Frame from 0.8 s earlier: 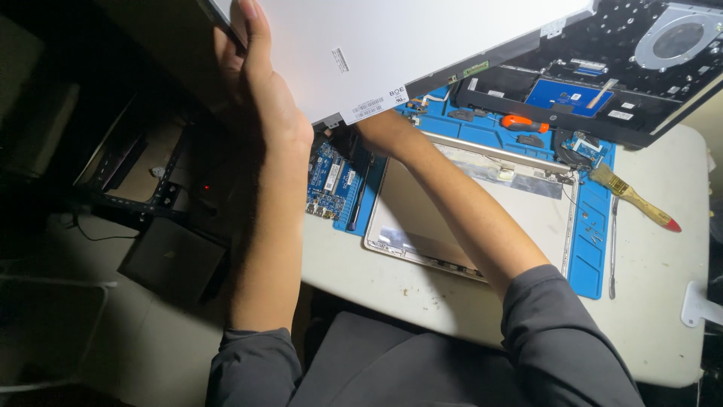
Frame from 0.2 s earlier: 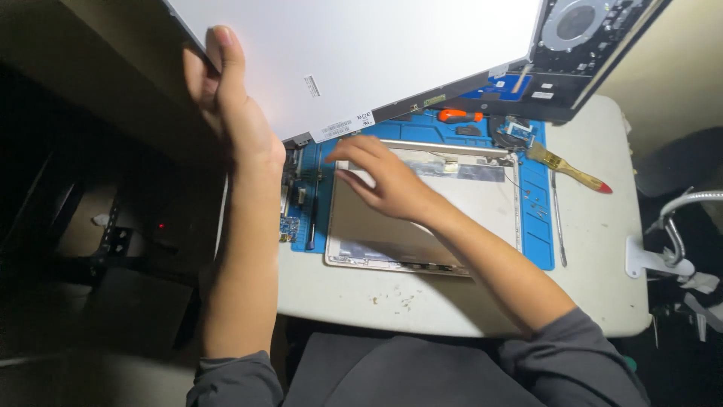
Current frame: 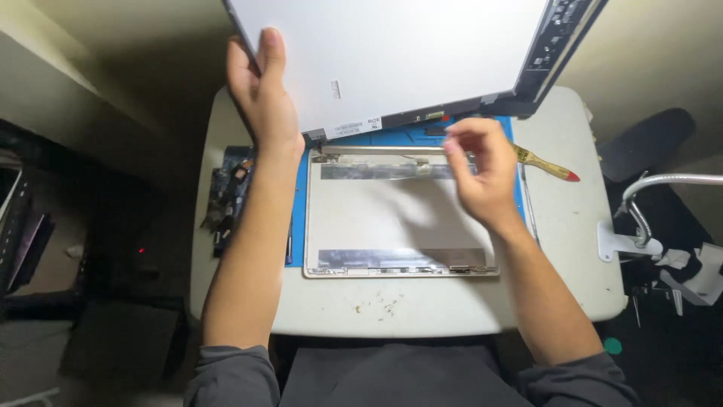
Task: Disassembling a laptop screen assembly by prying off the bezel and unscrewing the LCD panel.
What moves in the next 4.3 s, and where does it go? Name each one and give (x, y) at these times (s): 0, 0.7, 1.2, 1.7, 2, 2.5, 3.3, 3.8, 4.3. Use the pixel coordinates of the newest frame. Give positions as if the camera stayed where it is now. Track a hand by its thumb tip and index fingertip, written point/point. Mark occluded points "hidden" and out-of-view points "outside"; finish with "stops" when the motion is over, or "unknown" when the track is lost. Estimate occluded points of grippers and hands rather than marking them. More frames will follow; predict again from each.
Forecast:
white-backed LCD panel: (390, 51) (450, 64) (436, 72) (438, 70) (436, 77) stops
wooden paintbrush with red tip: (544, 165) (544, 165) (544, 165) (544, 165) (544, 165) (544, 165) (544, 165) (526, 157) (541, 150)
left hand: (271, 34)/(273, 38) (362, 38)/(360, 49) (346, 56)/(342, 54) (350, 61)/(336, 51) (343, 98)/(335, 88) (348, 247)/(336, 226) (341, 250)/(330, 232) (332, 255)/(325, 243) (329, 258)/(328, 249)
right hand: (452, 141)/(453, 131) (519, 123)/(537, 97) (511, 124)/(531, 100) (508, 125)/(531, 103) (525, 135)/(538, 110) (435, 170)/(440, 146) (450, 158)/(431, 153) (524, 151)/(522, 136) (539, 156)/(538, 134)

